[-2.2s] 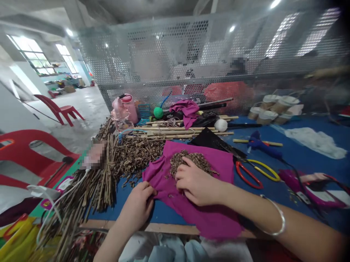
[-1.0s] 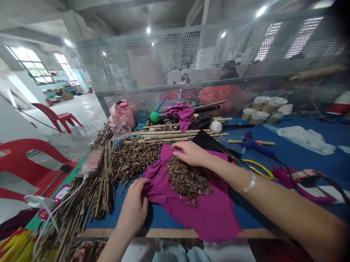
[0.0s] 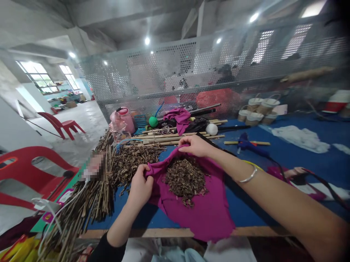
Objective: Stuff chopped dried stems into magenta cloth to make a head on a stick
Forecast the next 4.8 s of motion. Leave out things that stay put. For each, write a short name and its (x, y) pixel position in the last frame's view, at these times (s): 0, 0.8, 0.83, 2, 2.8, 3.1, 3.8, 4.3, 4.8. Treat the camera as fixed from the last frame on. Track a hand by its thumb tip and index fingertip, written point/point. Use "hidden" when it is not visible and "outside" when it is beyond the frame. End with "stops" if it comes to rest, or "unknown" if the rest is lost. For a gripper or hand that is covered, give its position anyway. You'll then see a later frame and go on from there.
magenta cloth: (190, 191) (189, 189) (189, 189) (188, 192) (188, 192) (200, 191) stops
left hand: (149, 177)/(150, 171) (163, 152)/(162, 153) (163, 151)/(162, 152) (159, 161)/(157, 160) (148, 187)/(147, 190) (179, 160)/(177, 164) (179, 165)/(176, 155) (180, 163)/(185, 159) (178, 162)/(183, 160)
right hand: (180, 150)/(180, 149) (180, 151)/(174, 142) (180, 150)/(175, 142) (185, 164)/(180, 166) (191, 174)/(185, 175) (191, 175)/(185, 175) (192, 170)/(186, 170) (207, 213)/(196, 180) (218, 235)/(207, 208)

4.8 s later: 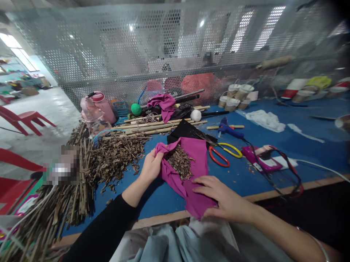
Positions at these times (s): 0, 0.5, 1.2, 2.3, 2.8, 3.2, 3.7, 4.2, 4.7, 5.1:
magenta cloth: (185, 175) (184, 172) (175, 159) (174, 157) (168, 163) (169, 174) (169, 169) (171, 167) (167, 169) (172, 168)
left hand: (164, 150)/(168, 148) (162, 150)/(167, 148) (160, 148)/(168, 153) (163, 167)/(164, 167) (162, 167)/(160, 171) (167, 174)/(166, 173) (165, 166)/(168, 162) (167, 167)/(165, 152) (163, 167)/(164, 161) (167, 170)/(169, 161)
right hand: (201, 214)/(191, 191) (200, 204)/(191, 192) (170, 149)/(168, 150) (186, 136)/(188, 143) (173, 159)/(171, 154) (166, 169)/(162, 163) (168, 163)/(167, 154) (174, 161)/(175, 163) (183, 168)/(174, 162) (188, 156)/(184, 148)

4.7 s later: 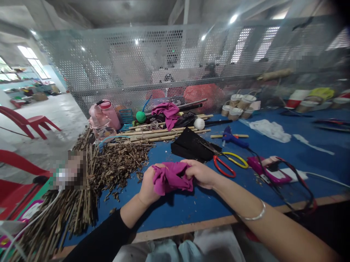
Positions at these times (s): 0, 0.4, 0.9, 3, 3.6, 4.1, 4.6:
magenta cloth: (172, 178) (178, 177) (177, 177) (182, 166) (193, 171) (253, 190) (193, 172)
left hand: (169, 176)/(169, 170) (172, 179)/(174, 170) (173, 180)/(171, 180) (177, 177)/(172, 165) (162, 194)/(160, 191) (194, 219)/(190, 198) (192, 188)/(180, 160)
right hand: (189, 178)/(180, 171) (194, 166)/(190, 157) (186, 170)/(181, 167) unknown

